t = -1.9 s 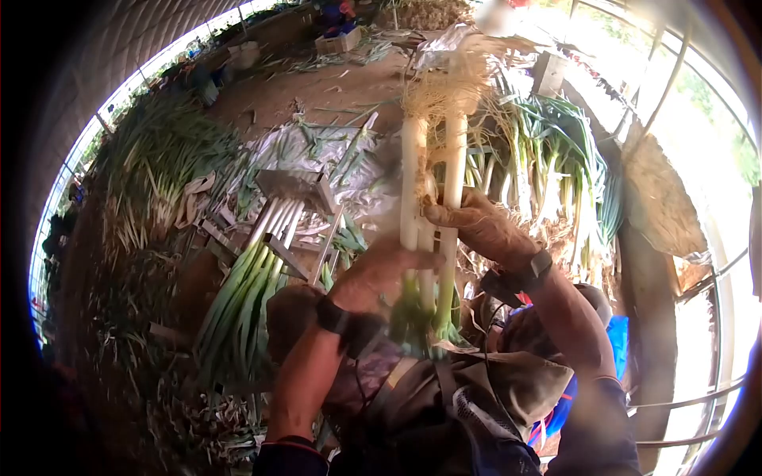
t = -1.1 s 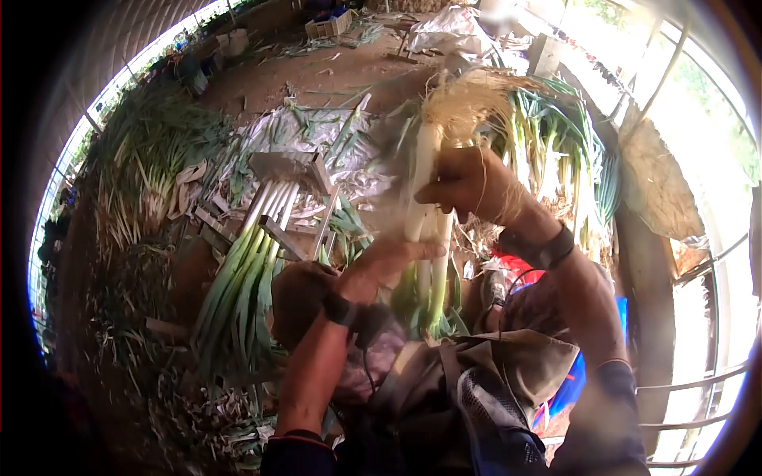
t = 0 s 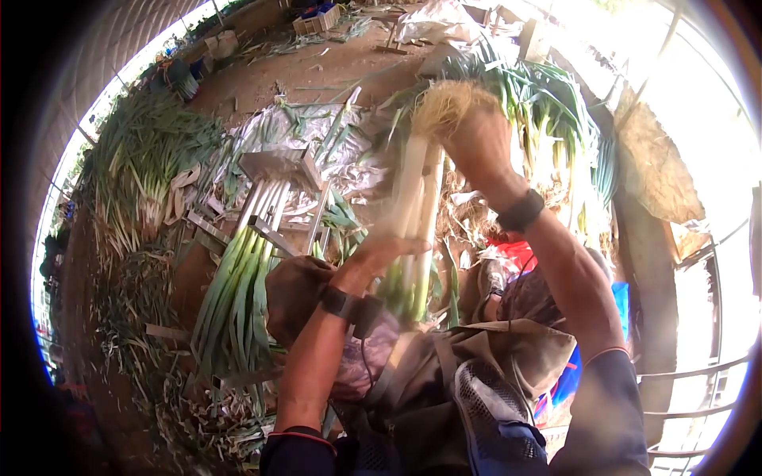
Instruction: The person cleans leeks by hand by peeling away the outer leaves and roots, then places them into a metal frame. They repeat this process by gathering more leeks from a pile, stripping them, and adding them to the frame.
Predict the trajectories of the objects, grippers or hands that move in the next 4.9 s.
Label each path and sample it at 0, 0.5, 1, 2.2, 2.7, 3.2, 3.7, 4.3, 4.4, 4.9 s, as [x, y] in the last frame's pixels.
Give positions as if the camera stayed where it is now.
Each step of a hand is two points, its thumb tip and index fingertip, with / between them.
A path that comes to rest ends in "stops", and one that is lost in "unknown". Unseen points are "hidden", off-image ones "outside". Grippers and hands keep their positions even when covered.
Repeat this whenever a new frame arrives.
bunch of three leeks: [413, 220] [425, 220] [408, 170] [311, 167] [281, 191] [270, 207] [393, 203] [419, 200] [422, 201] [440, 200]
left hand: [428, 240]/[427, 225] [435, 234]/[435, 217] [433, 176]/[433, 151] [324, 153]/[322, 133] [274, 188]/[283, 149] [270, 193]/[280, 153] [408, 191]/[410, 162] [414, 195]/[418, 176] [406, 192]/[413, 171] [440, 217]/[434, 193]
right hand: [442, 109]/[452, 122] [525, 47]/[530, 37] [397, 162]/[390, 150] [416, 296]/[419, 297] [407, 236]/[408, 225] [448, 274]/[448, 273] [416, 134]/[382, 123] [413, 158]/[397, 167] [429, 145]/[405, 153] [432, 151]/[416, 152]

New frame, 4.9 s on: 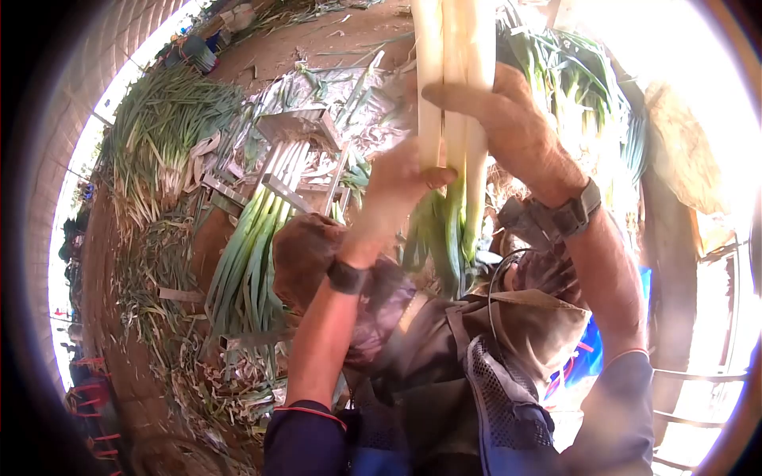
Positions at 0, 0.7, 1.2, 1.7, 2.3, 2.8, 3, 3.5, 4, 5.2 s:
bunch of three leeks: [455, 149] [466, 147] [443, 145] [108, 134] [158, 292] [279, 220] [296, 212] stops
left hand: [455, 169]/[450, 144] [453, 153]/[467, 150] [476, 162]/[433, 104] [105, 90]/[76, 103] [161, 289]/[148, 260] [286, 220]/[276, 214] [309, 213]/[287, 192] [304, 235]/[302, 229] [307, 234]/[300, 199] [233, 166]/[252, 127]
right hand: [441, 90]/[426, 94] [460, 60]/[448, 67] [434, 11]/[421, 32] [445, 42]/[420, 28] [384, 166]/[380, 168] [326, 181]/[329, 192] [298, 179]/[305, 190] [305, 186]/[304, 193] [456, 143]/[455, 145] [378, 192]/[368, 179]

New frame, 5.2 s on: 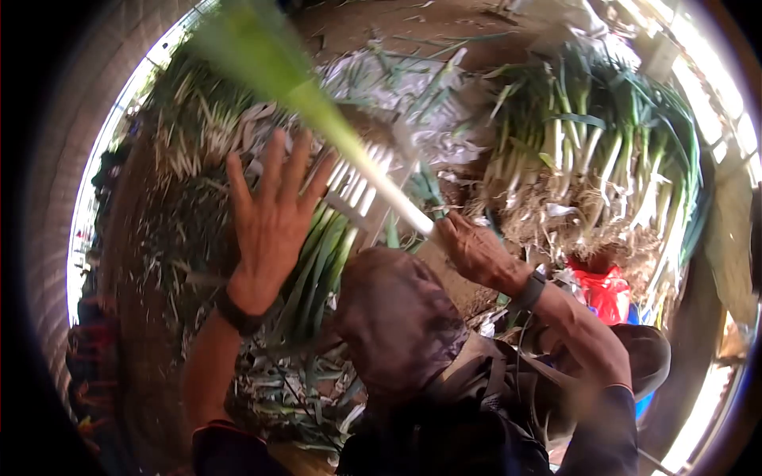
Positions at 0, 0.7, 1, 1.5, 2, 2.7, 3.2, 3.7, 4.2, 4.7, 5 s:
single thick leek: [333, 129] [271, 225] [282, 232] [348, 228] [347, 233] [357, 214] [368, 235] stops
leek with sparse leaves: hidden hidden hidden hidden hidden hidden hidden hidden hidden [598, 175] [494, 211]
left hand: [287, 188]/[316, 148] [269, 242]/[250, 237] [289, 241]/[274, 236] [353, 244]/[338, 228] [348, 243]/[346, 238] [370, 238]/[373, 230] [351, 225]/[346, 228] [298, 254]/[306, 237] [381, 361]/[383, 339] [540, 272]/[533, 255] [525, 265]/[523, 266]
right hand: [450, 243]/[443, 226] [413, 234]/[410, 235] [355, 275]/[353, 254] [354, 260]/[349, 237] [349, 257]/[339, 241] [400, 273]/[389, 268] [444, 276]/[439, 273] [582, 209]/[580, 206] [647, 247]/[647, 253] [553, 247]/[552, 251] [517, 286]/[515, 277]

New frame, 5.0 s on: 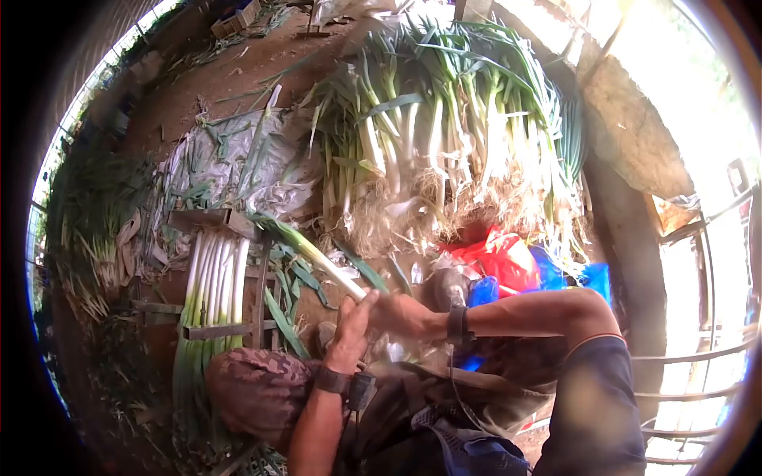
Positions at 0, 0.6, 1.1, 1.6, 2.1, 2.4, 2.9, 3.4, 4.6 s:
leek with sparse leaves: [314, 256] [329, 266] [336, 266] [341, 259] [345, 259] [340, 254] [328, 246] [323, 252] [325, 256]
long leafy leek: hidden hidden hidden hidden hidden [427, 110] [364, 97] [335, 194] [337, 248]
left hand: [372, 289]/[374, 289] [347, 288]/[352, 291] [369, 299]/[367, 295] [382, 301]/[376, 298] [386, 301]/[381, 296] [385, 300]/[378, 297] [371, 290]/[372, 294] [353, 287]/[354, 286] [363, 289]/[365, 291]
right hand: [368, 316]/[366, 307] [384, 400]/[379, 401] [404, 220]/[414, 222] [461, 152]/[473, 156] [450, 132]/[461, 133] [419, 123]/[428, 118] [377, 110]/[380, 113] [365, 249]/[371, 249] [372, 163]/[375, 160]

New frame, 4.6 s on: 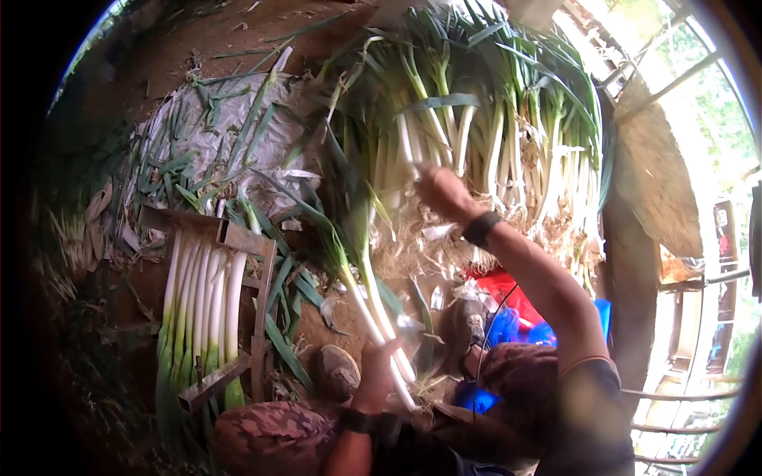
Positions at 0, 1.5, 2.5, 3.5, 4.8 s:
leek with sparse leaves: [352, 289] [345, 295] outside outside outside
long leafy leek: [369, 280] [364, 287] outside hidden outside
thick leafy leek: [402, 125] [418, 175] outside outside outside
left hand: [401, 336]/[401, 336] [402, 333]/[405, 336] outside outside outside
right hand: [416, 172]/[418, 169] [470, 299]/[466, 292] [369, 471]/[346, 473] unknown

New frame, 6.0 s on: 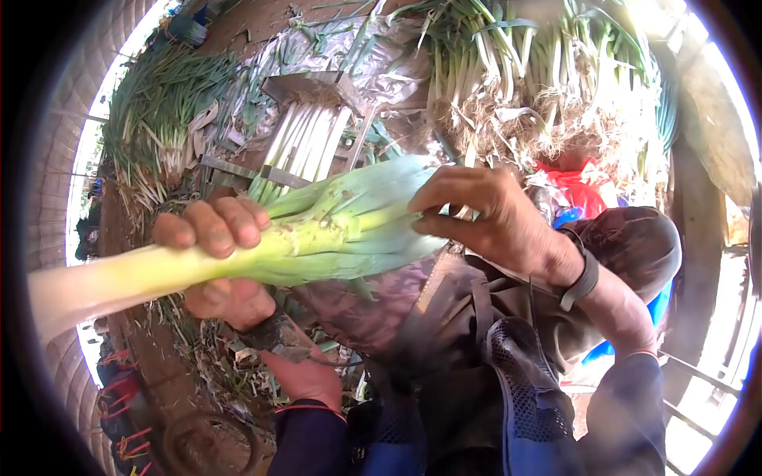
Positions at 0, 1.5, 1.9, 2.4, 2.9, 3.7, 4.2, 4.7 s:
leek with sparse leaves: [244, 252] [269, 257] [263, 237] [313, 234] [305, 196] [302, 221] [333, 212] [279, 226]
long leafy leek: [248, 248] [268, 238] [269, 220] [319, 217] [309, 183] [315, 232] [339, 220] [286, 236]
thick leafy leek: [256, 256] [276, 218] [279, 206] [326, 202] [318, 173] [331, 236] [352, 226] [299, 246]
torn green leek leaf: hidden hidden hidden [422, 233] [569, 177] hidden hidden hidden
left hand: [222, 295]/[182, 238] [295, 238]/[273, 180] [285, 230]/[279, 177] [364, 230]/[354, 183] [352, 194]/[345, 155] [345, 264]/[322, 211] [379, 255]/[369, 204] [265, 264]/[286, 237]
right hand: [427, 221]/[420, 208] [424, 226]/[416, 215] [437, 224]/[413, 216] [430, 228]/[430, 230] [569, 154]/[539, 154] [439, 201]/[433, 200] [449, 218]/[438, 208] [494, 186]/[496, 165]

